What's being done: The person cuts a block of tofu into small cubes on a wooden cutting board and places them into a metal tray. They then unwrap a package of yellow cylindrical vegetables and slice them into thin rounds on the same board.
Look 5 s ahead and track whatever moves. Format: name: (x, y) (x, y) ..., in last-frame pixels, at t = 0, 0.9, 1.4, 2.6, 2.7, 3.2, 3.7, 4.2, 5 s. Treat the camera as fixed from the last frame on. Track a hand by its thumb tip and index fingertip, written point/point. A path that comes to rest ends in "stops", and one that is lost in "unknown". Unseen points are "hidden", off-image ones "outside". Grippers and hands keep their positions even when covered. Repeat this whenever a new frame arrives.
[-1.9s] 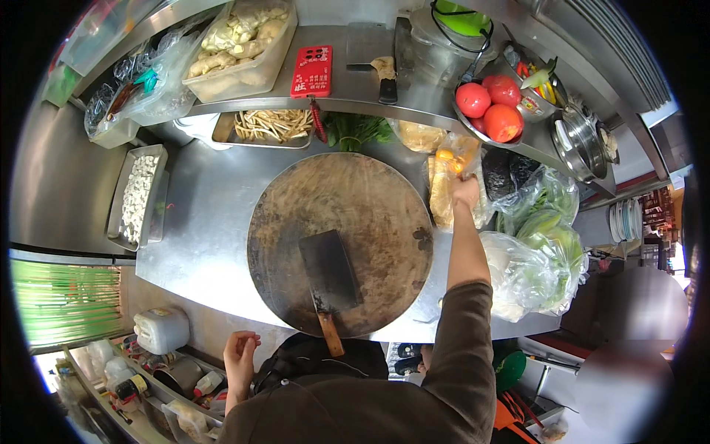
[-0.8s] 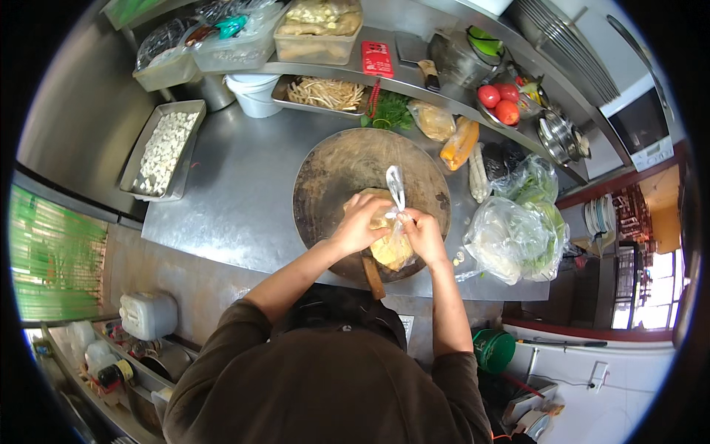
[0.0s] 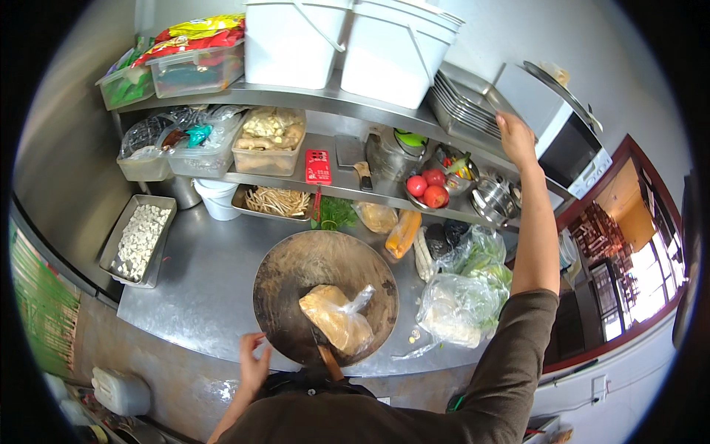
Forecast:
clear bag of tan tofu slabs: (335, 319) (335, 319) hidden (330, 313) (326, 314) (258, 341) (220, 340) (206, 332) (182, 327)
rectangular metal tray: (475, 94) (524, 143) (301, 276) (221, 322) (224, 322) (209, 313) stops
left hand: (269, 349)/(263, 337) (247, 328)/(246, 322) (247, 324)/(247, 295) (183, 342)/(178, 325) (177, 334)/(168, 319) (239, 323)/(240, 318) (208, 315)/(214, 312) (191, 313)/(189, 296) (185, 311)/(205, 308)
right hand: (499, 118)/(498, 114) (626, 204)/(609, 200) (299, 374)/(324, 352) (357, 302)/(355, 297) (350, 304)/(346, 296) (266, 319)/(262, 313) (231, 330)/(226, 316) (217, 323)/(210, 313) (177, 367)/(171, 342)

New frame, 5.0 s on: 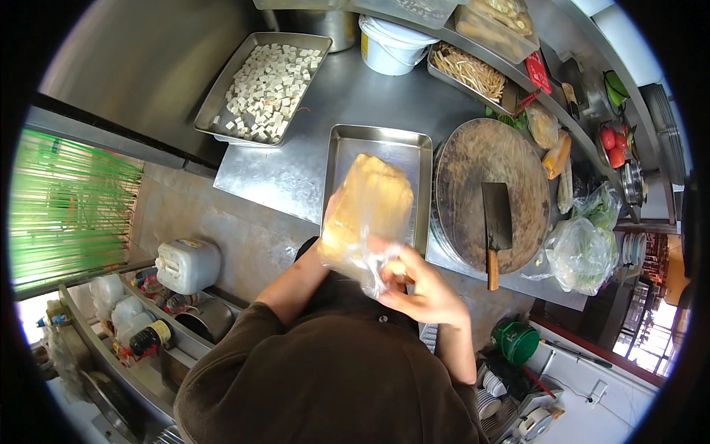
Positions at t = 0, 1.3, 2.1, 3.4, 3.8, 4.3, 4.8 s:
clear bag of tan tofu slabs: (366, 216) (370, 212) (375, 208) (386, 225) (381, 220) stops
left hand: (347, 185)/(378, 183) (334, 178)/(378, 179) (357, 194)/(374, 191) (385, 199)/(402, 194) (376, 181)/(382, 170) (383, 189)/(369, 195) (374, 176)/(375, 189)
right hand: (380, 286)/(374, 250) (498, 185)/(470, 173) (408, 198)/(407, 184) (385, 194)/(385, 197) (394, 194)/(390, 195) (389, 195)/(385, 196) (409, 215)/(414, 216)

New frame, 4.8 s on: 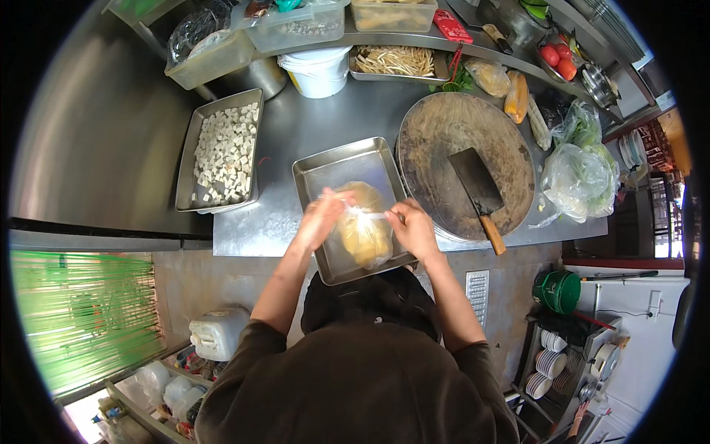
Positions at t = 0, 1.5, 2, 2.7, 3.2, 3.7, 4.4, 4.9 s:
clear bag of tan tofu slabs: (363, 228) (357, 219) (367, 198) (338, 113) (345, 113) stops
thin clear plastic bag: (516, 97) (516, 97) (516, 97) (516, 97) (510, 95) (542, 128) (466, 170) (459, 170)
pair of long yellow rolls: (516, 97) (516, 97) (516, 97) (516, 97) (510, 95) (543, 130) (458, 167) (450, 167)
left hand: (340, 194)/(346, 206) (343, 227)/(338, 218) (348, 177)/(348, 171) (313, 125)/(305, 117) (350, 206)/(337, 189) (418, 174)/(416, 157) (462, 202)/(467, 196) (462, 196)/(464, 193)
right hand: (387, 216)/(393, 215) (378, 220)/(379, 215) (428, 214)/(425, 204) (504, 120)/(519, 119) (502, 104)/(518, 109) (555, 145)/(531, 136) (500, 204)/(503, 199) (475, 199)/(476, 195)

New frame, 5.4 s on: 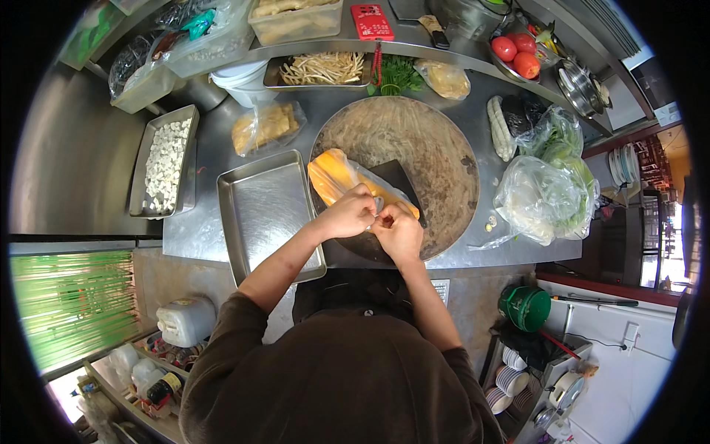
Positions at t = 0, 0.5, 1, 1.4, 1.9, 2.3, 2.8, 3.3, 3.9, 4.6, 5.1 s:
cleaver with wooden handle: (394, 183) (394, 183) (394, 183) (394, 183) (394, 183) (394, 183) (394, 183) (394, 183) (394, 183) (396, 201) (445, 185)
thin clear plastic bag: (363, 186) (360, 191) (368, 193) (365, 193) (366, 188) (369, 197) (374, 206) (375, 178) (380, 183) (491, 126) (491, 126)
pair of long yellow rolls: (348, 183) (350, 184) (365, 188) (361, 188) (365, 192) (365, 196) (366, 198) (345, 147) (247, 131) (245, 208) (367, 190)
left hand: (371, 217)/(369, 214) (361, 212)/(371, 196) (343, 183)/(340, 183) (333, 180)/(333, 179) (393, 225)/(398, 222) (372, 223)/(394, 207) (379, 220)/(400, 204) (352, 186)/(361, 123) (140, 136)/(171, 46) (266, 220)/(233, 171) (372, 194)/(372, 161)
right hand: (381, 218)/(386, 217) (385, 210)/(393, 207) (404, 218)/(408, 216) (389, 211)/(395, 211) (427, 228)/(424, 220) (430, 240)/(428, 233) (429, 226)/(419, 233) (430, 193)/(426, 198) (424, 193)/(418, 191) (397, 250)/(415, 222) (444, 225)/(450, 210)

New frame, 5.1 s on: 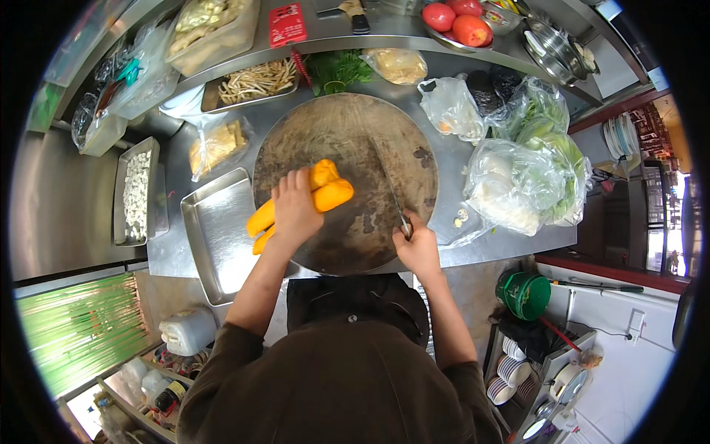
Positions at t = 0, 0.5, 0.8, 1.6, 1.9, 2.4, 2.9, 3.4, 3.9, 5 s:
cleaver with wooden handle: (390, 186) (386, 163) stops
thin clear plastic bag: (451, 108) (451, 108) (447, 116) (470, 147) (414, 165) (263, 202) (201, 243) (211, 236) (200, 256) (450, 113)
pair of long yellow rolls: (300, 204) (315, 210) stops
small yellow end piece: hidden hidden hidden hidden hidden hidden (210, 262) (214, 258) (233, 239) (234, 232)
left hand: (314, 204)/(308, 171) (343, 230)/(330, 182) (387, 212)/(379, 175) (446, 133)/(458, 132) (364, 148)/(391, 145) (212, 249)/(231, 217) (199, 275)/(191, 267) (199, 273)/(192, 269) (178, 284)/(173, 276) (338, 199)/(330, 179)
right hand: (397, 229)/(404, 211) (401, 173)/(410, 153) (448, 108)/(450, 94) (466, 195)/(478, 166) (446, 179)/(459, 136) (258, 263)/(240, 220) (214, 263)/(207, 240) (214, 253)/(214, 243) (224, 252)/(225, 230) (482, 155)/(486, 150)

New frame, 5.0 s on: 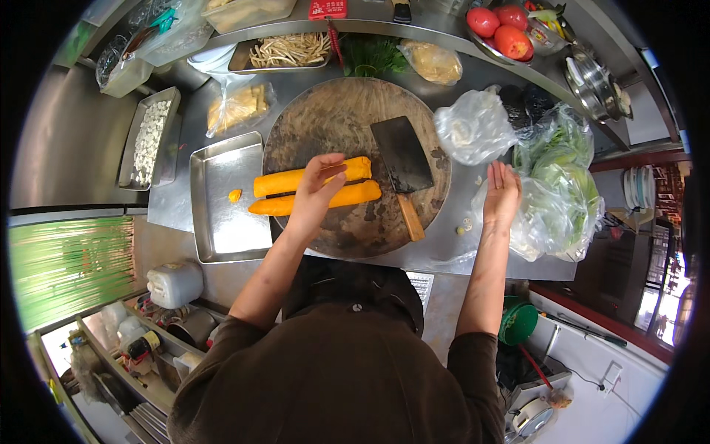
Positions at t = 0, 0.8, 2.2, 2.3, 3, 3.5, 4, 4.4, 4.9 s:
cleaver with wooden handle: (402, 158) (409, 157) (398, 173) (395, 171) (401, 178) (385, 165) (389, 155) (390, 158) (390, 162)
pair of long yellow rolls: (315, 186) (319, 187) (341, 182) (339, 182) (329, 182) (327, 183) (341, 182) (336, 179) (334, 181)
left hand: (344, 180)/(341, 159) (332, 206)/(336, 165) (386, 192)/(394, 179) (386, 191)/(394, 177) (387, 189)/(392, 176) (383, 189)/(386, 178) (379, 176)/(384, 166) (375, 173)/(380, 162) (376, 181)/(383, 168)
right hand: (498, 168)/(503, 164) (414, 203)/(431, 181) (418, 221)/(427, 218) (415, 217)/(424, 215) (420, 226)/(431, 228) (405, 208)/(411, 207) (403, 203)/(404, 199) (402, 205)/(402, 203) (404, 210)/(405, 205)

